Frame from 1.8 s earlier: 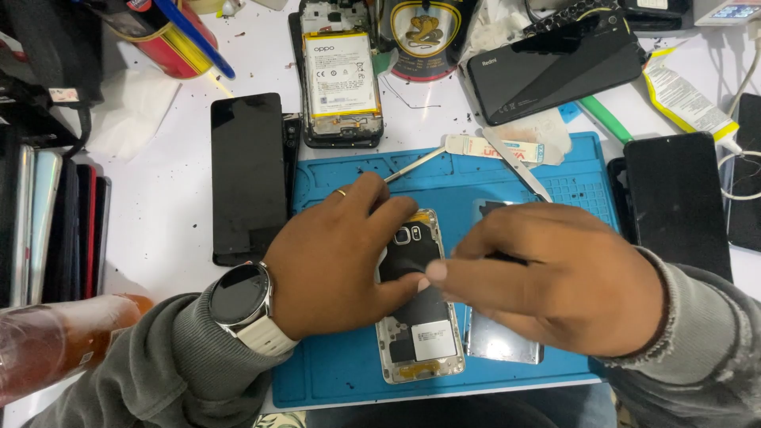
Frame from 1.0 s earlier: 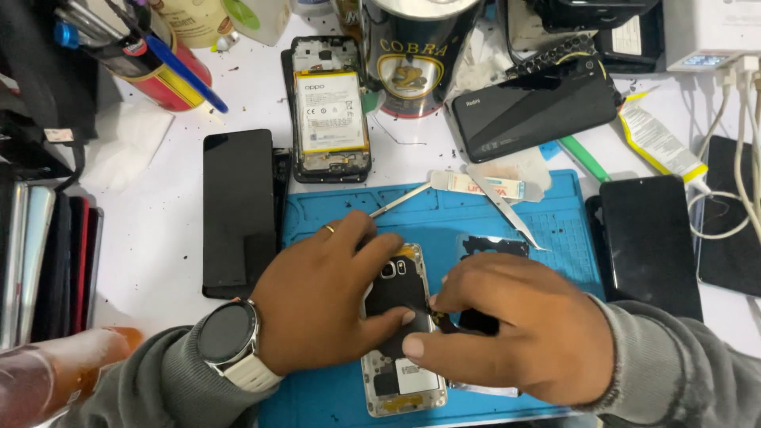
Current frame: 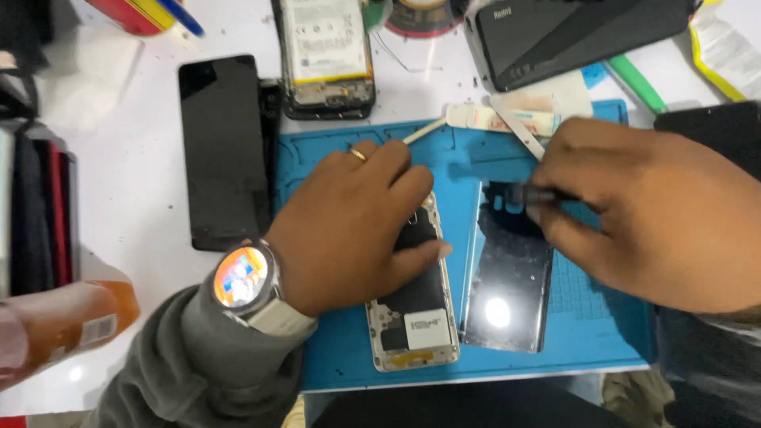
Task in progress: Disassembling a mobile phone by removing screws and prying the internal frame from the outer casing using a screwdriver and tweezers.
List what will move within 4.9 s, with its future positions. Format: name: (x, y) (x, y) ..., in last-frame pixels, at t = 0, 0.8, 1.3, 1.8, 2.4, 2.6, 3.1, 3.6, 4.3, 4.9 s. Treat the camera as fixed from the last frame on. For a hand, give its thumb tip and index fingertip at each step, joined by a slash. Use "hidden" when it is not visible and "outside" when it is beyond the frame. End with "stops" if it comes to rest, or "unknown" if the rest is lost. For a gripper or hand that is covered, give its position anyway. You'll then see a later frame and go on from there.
opened white-framed phone: (410, 285) (406, 280) (407, 282) (406, 282) (403, 250) stops
black and yellow screwdriver: (535, 195) (510, 250) (505, 273) (491, 299) (485, 303) (479, 312) (471, 314) (472, 291) (470, 294) (466, 279)
left hand: (445, 251)/(413, 206) (440, 241)/(417, 188) (441, 243)/(416, 191) (450, 261)/(427, 181) (429, 272)/(415, 197) (429, 270)/(416, 194) (428, 269)/(419, 194) stops
right hand: (537, 215)/(542, 206) (524, 266)/(528, 243) (520, 262)/(521, 260) (513, 315)/(482, 285) (506, 321)/(473, 281) (498, 328)/(470, 293) (480, 288)/(448, 288) (488, 304)/(464, 284) (485, 292)/(447, 282) (458, 297)/(450, 288)

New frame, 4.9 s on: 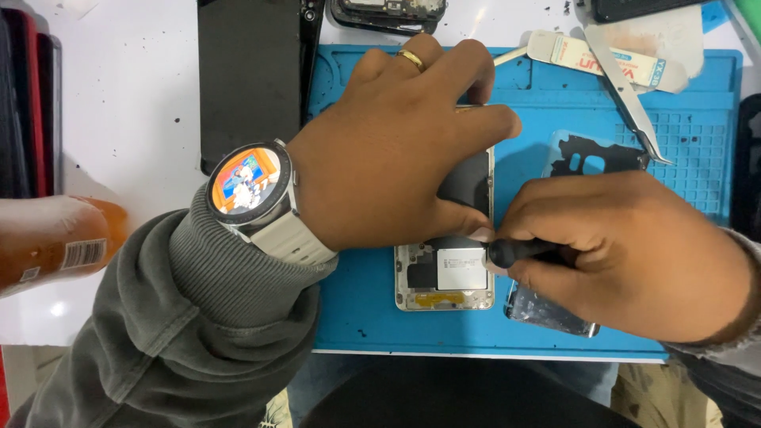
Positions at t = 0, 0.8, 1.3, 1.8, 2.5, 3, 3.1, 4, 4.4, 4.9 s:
black and yellow screwdriver: (523, 251) (695, 280) (609, 281) (583, 291) (588, 313) (557, 284) (580, 298) (559, 286) (577, 292) (576, 292)
left hand: (477, 231)/(495, 140) (480, 243)/(498, 139) (478, 243)/(494, 140) (479, 241)/(494, 141) (481, 242)/(494, 141) (479, 241)/(491, 142) (481, 239)/(492, 142) (479, 236)/(491, 142) (485, 238)/(530, 86) (482, 235)/(526, 93)
right hand: (510, 271)/(503, 260) (552, 263)/(532, 243) (580, 307)/(540, 248) (586, 297)/(530, 263) (563, 346)/(528, 264) (565, 288)/(499, 247) (556, 321)/(514, 260) (556, 318)/(525, 249) (557, 310)/(513, 261) (553, 323)/(494, 241)

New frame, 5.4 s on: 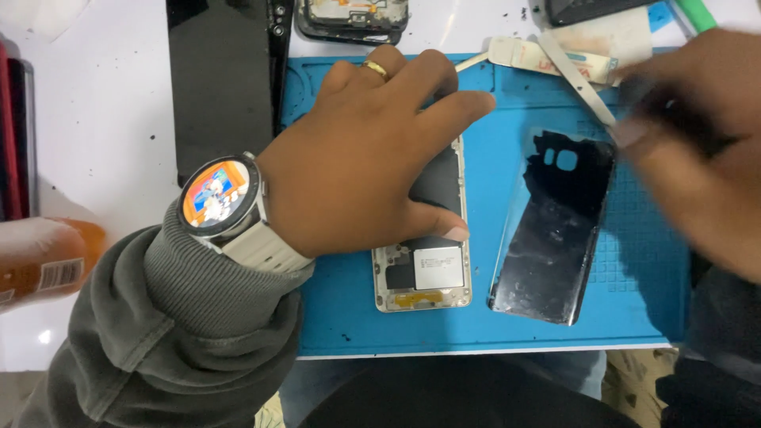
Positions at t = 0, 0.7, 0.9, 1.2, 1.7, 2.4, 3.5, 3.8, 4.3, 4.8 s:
opened white-framed phone: (426, 208) (426, 208) (423, 207) (422, 210) (419, 246) (420, 213) (419, 204) stops
black and yellow screwdriver: (672, 109) (622, 204) (597, 206) (592, 202) (606, 199) (576, 194) (508, 247) (508, 248) (528, 230) (526, 228)
left hand: (455, 239)/(483, 109) (453, 241)/(486, 110) (451, 224)/(477, 107) (443, 244)/(460, 151) (426, 292)/(437, 187) (433, 273)/(439, 158) (437, 265)/(442, 143) stops
right hand: (617, 135)/(604, 81) (602, 215)/(599, 198) (591, 217)/(593, 199) (587, 215)/(597, 200) (599, 206)/(586, 192) (577, 217)/(569, 173) (529, 266)/(501, 234) (522, 263)/(491, 236) (512, 249)/(488, 240) (493, 252)/(487, 245)

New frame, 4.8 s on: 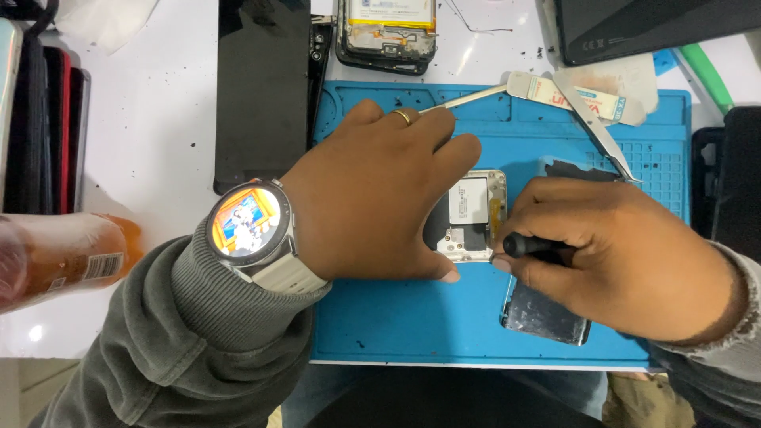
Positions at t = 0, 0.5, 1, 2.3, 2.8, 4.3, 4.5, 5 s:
black and yellow screwdriver: (535, 247) (535, 249) (584, 232) (574, 282) (566, 273) (556, 257) (691, 158) (657, 123)
left hand: (448, 283)/(462, 166) (447, 284)/(463, 166) (448, 283)/(463, 168) (448, 283)/(463, 170) (450, 283)/(465, 166) (446, 285)/(465, 174) (429, 283)/(447, 186) (435, 276)/(438, 181)
right hand: (504, 268)/(497, 262) (510, 265)/(500, 264) (554, 242)/(511, 212) (571, 326)/(548, 291) (568, 297)/(549, 260) (559, 301)/(573, 200) (608, 203)/(623, 211) (635, 136)/(665, 62)

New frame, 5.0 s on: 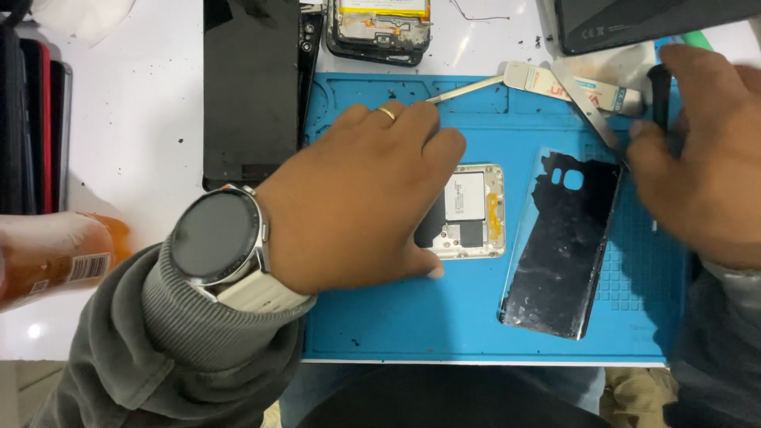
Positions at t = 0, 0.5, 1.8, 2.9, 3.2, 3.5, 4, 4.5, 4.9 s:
opened white-framed phone: (432, 215) (455, 174) (538, 199) (538, 212) (533, 211) (534, 212) (531, 213) (528, 222) (534, 227)
black and yellow screwdriver: (660, 113) hidden (653, 80) stops
curved metal tweezers: (593, 117) hidden (614, 235) (591, 242) (592, 236) (595, 237) (593, 236) (582, 222) (578, 248)
left hand: (432, 272)/(435, 174) (481, 214)/(467, 132) (545, 211)/(597, 82) (563, 220)/(620, 116) (545, 211)/(598, 110) (549, 222)/(613, 114) (551, 212)/(604, 116) (557, 206)/(603, 130) (556, 232)/(615, 122)
right hand: (637, 127)/(669, 50) (698, 113)/(679, 116) (662, 245)/(641, 227) (631, 256)/(610, 243) (629, 248)/(613, 243) (653, 268)/(691, 265) (628, 237)/(599, 230) (623, 231)/(612, 232) (641, 260)/(673, 262)

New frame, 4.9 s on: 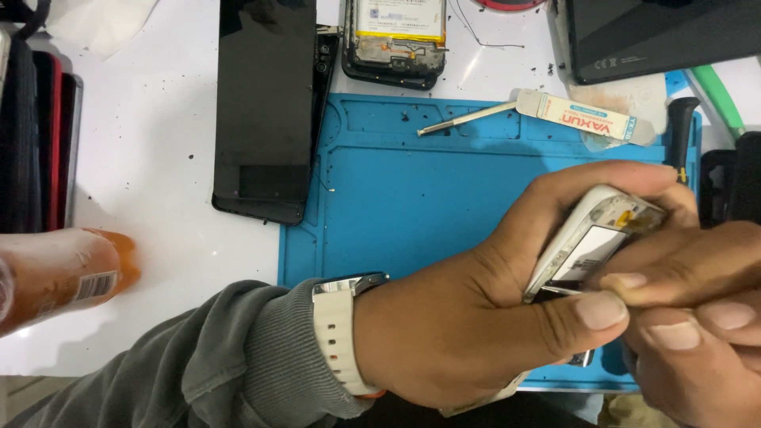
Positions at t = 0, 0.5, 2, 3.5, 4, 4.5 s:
opened white-framed phone: (561, 283) (561, 272) (555, 271) (551, 293) (552, 280) (538, 274)
curved metal tweezers: (601, 298) (608, 279) (636, 283) (625, 295) (627, 291) (624, 276)
left hand: (590, 299)/(643, 180) (604, 276)/(642, 194) (600, 287)/(639, 175) (593, 310)/(651, 203) (604, 272)/(646, 229) (597, 262)/(633, 239)
right hand: (659, 308)/(694, 317) (644, 302)/(699, 323) (688, 307)/(733, 317) (676, 315)/(728, 316) (662, 301)/(712, 304) (665, 297)/(592, 246)

